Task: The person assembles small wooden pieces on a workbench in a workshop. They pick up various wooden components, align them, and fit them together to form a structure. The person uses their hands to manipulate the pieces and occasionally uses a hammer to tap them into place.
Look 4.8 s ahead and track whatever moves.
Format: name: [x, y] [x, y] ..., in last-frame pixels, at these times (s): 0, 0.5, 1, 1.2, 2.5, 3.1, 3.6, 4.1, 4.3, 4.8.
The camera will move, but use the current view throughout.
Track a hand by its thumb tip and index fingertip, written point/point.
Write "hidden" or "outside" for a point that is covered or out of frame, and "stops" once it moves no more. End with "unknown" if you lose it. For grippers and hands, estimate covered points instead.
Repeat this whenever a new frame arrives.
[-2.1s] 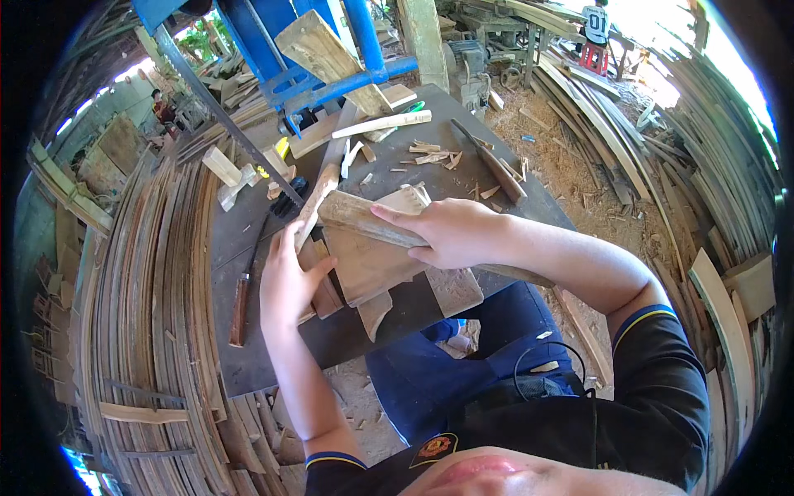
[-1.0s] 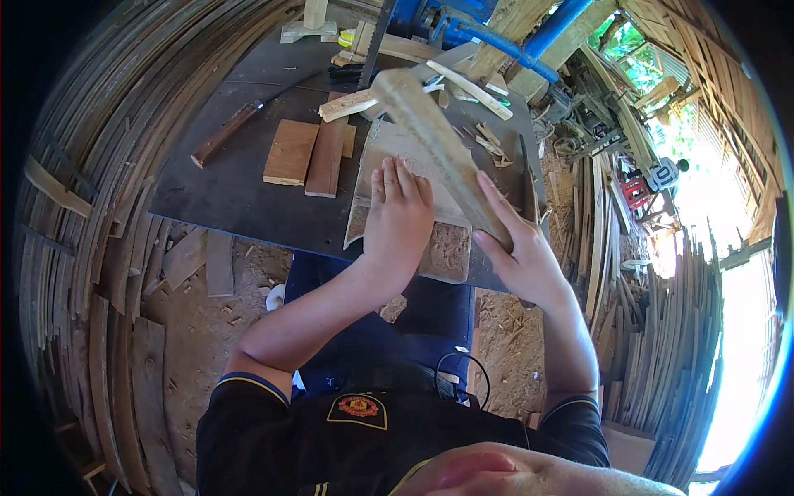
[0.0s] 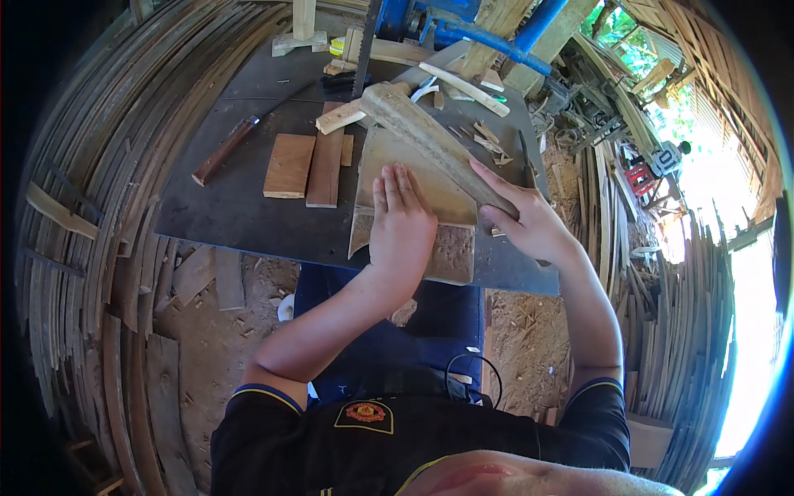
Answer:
long wooden club used as a mallet: [457, 164] [447, 169] [510, 208] [504, 214] [516, 207] stops
square wooden board: [416, 174] [411, 178] [415, 177] [411, 177] [414, 175] [408, 154] [404, 157] [402, 153] [399, 150] [402, 146]
wooden piece with a curved pointed end: [360, 229] [360, 229] hidden hidden [367, 233] [386, 222] [391, 225] [386, 219] [386, 217] [391, 210]
thick rectangular wooden block: [452, 252] [452, 252] [452, 252] [452, 252] [451, 250] [465, 197] [463, 192] [462, 184] [461, 175] [462, 168]
left hand: [406, 204]/[403, 167] [399, 205]/[397, 169] [392, 206]/[397, 168] [376, 214]/[395, 167] [351, 179]/[369, 124] [345, 187]/[358, 119] [344, 192]/[358, 124] [347, 198]/[363, 122] stops
right hand: [483, 211]/[474, 155] [472, 217]/[477, 163] [513, 251]/[529, 226] [508, 251]/[523, 225] [429, 280]/[452, 230] [465, 227]/[463, 187] [462, 218]/[462, 184] [465, 206]/[460, 179] [462, 198]/[457, 171] [465, 190]/[460, 165]

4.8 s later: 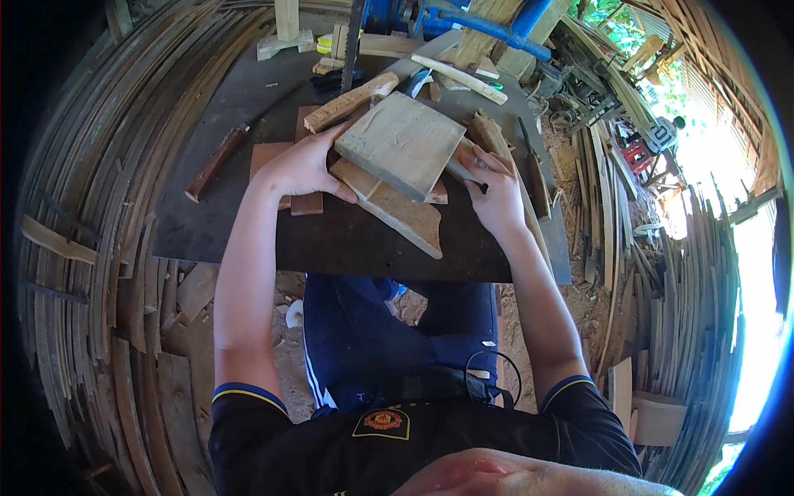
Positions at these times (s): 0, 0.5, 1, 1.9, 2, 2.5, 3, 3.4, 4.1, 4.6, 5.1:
square wooden board: [401, 144] [403, 143] [402, 141] [404, 167] [405, 168] [408, 174] [392, 186] [389, 182] [402, 179] [401, 176] [408, 173]
wooden piece with a curved pointed end: [395, 211] [406, 202] [405, 200] [447, 213] [449, 211] [452, 216] [424, 240] [424, 228] hidden hidden [406, 230]
thick rectangular wooden block: [464, 161] [468, 155] [462, 154] [465, 163] [465, 160] [466, 161] [458, 157] [451, 148] [454, 118] stops
left hand: [354, 203]/[355, 122] [363, 203]/[363, 111] [360, 205]/[371, 107] [370, 239]/[376, 167] [375, 241]/[376, 167] [380, 239]/[377, 180] [371, 256]/[350, 199] [374, 238]/[351, 175] [379, 236]/[351, 171] [381, 231]/[352, 165] [390, 237]/[337, 152]
right hand: [468, 184]/[461, 158] [470, 177]/[466, 156] [463, 178]/[457, 156] [465, 187]/[461, 164] [465, 184]/[462, 162] [463, 181]/[462, 159] [454, 182]/[457, 163] [440, 171]/[443, 152] [420, 226]/[433, 159] [422, 228]/[431, 165] [435, 230]/[441, 161]

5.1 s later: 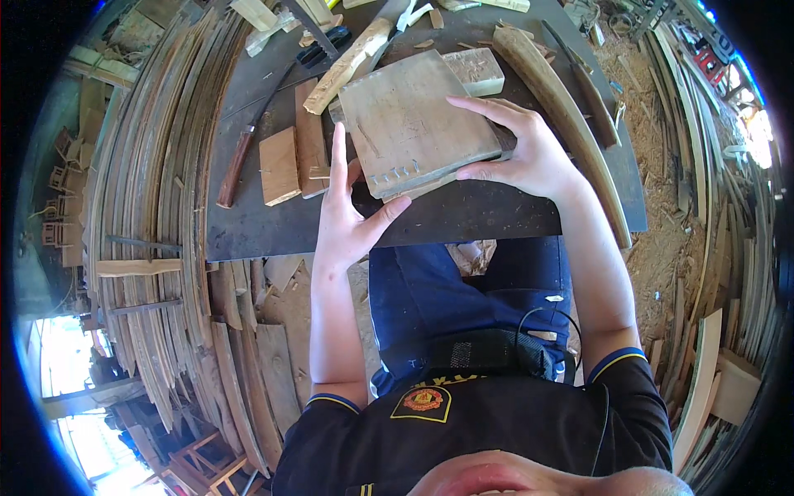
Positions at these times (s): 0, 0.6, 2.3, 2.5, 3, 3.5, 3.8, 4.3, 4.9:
long wooden club used as a mallet: [573, 124] [573, 124] [573, 124] [573, 124] [573, 124] [573, 124] [573, 124] [572, 122] [592, 171]
square wooden board: [416, 124] [409, 124] [406, 108] [410, 105] [410, 104] [413, 104] [411, 105] [416, 106] [446, 106]
wooden piece with a curved pointed end: [428, 188] [432, 185] [449, 157] [453, 154] [453, 154] [455, 154] [467, 142] [472, 142] [431, 172]
left hand: [413, 198]/[335, 125] [404, 199]/[345, 128] [430, 179]/[385, 123] [433, 174]/[385, 118] [434, 174]/[371, 113] [435, 171]/[380, 112] [430, 173]/[390, 119] [435, 170]/[393, 117] [418, 27]/[396, 17]
right hand: [465, 181]/[452, 99] [457, 176]/[443, 102] [466, 134]/[464, 83] [468, 132]/[467, 83] [466, 134]/[467, 87] [470, 135]/[469, 88] [509, 148]/[513, 94] [576, 155]/[598, 122] [588, 199]/[594, 150]

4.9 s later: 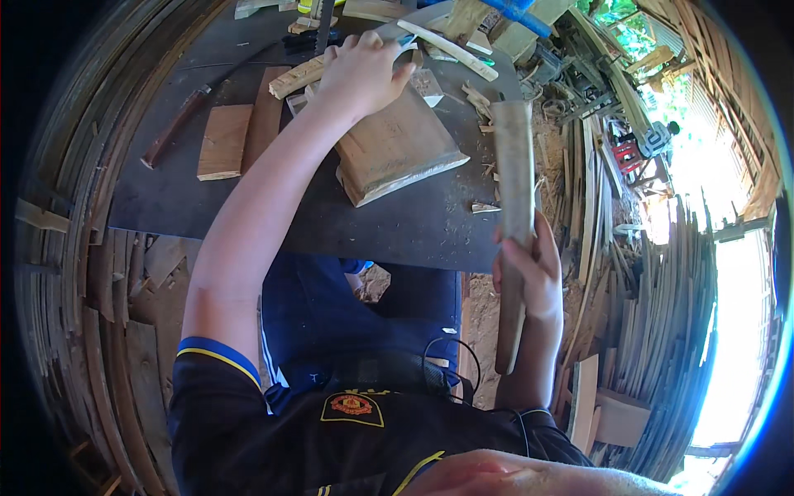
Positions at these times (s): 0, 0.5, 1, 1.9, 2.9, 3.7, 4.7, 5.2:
long wooden club used as a mallet: [516, 223] [452, 238] [451, 237] [505, 206] [475, 237] [543, 215] [453, 245] [447, 240]
square wooden board: [395, 139] [386, 140] [395, 145] [405, 135] [400, 143] [418, 140] [401, 139] [415, 121]
left hand: [408, 62]/[392, 44] [394, 71]/[381, 78] [380, 81]/[373, 83] [371, 70]/[367, 69] stops
right hand: [507, 244]/[517, 207] [463, 279]/[481, 198] [478, 280]/[498, 210] [510, 269]/[521, 194] [494, 282]/[522, 241] [508, 289]/[533, 258] [469, 271]/[499, 258] [457, 282]/[491, 257]

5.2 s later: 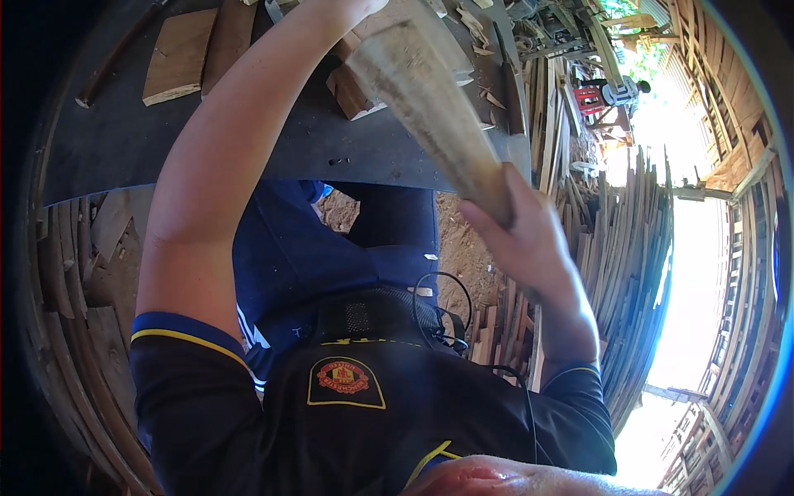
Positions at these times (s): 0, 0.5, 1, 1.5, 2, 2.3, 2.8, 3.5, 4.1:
long wooden club used as a mallet: [462, 155] [463, 150] [489, 130] [481, 172] [522, 144] [659, 200] [652, 202] [506, 172] [463, 172]
square wooden board: [403, 31] [385, 34] [383, 49] [381, 50] [390, 49] [400, 45] [402, 47] [390, 53] hidden
right hand: [465, 202]/[497, 176] [463, 186]/[496, 169] [500, 202]/[522, 177] [485, 213]/[496, 196] [518, 206]/[530, 195] [566, 225]/[561, 192] [518, 241]/[532, 216] [516, 236]/[524, 208] [482, 269]/[520, 210]

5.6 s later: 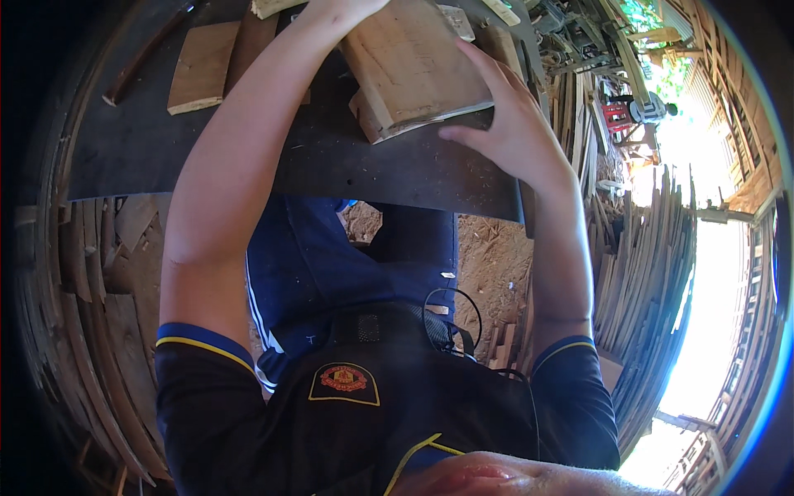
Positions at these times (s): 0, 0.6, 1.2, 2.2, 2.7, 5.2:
square wooden board: [416, 64] [402, 65] [419, 57] [417, 79] [419, 77] [383, 83]
left hand: outside outside outside [444, 44]/[442, 24] [445, 43]/[440, 24] [449, 30]/[446, 19]
right hand: [452, 128]/[462, 47] [434, 117]/[459, 55] [446, 87]/[486, 54] [435, 138]/[434, 124] [412, 128]/[439, 119] [446, 119]/[437, 118]

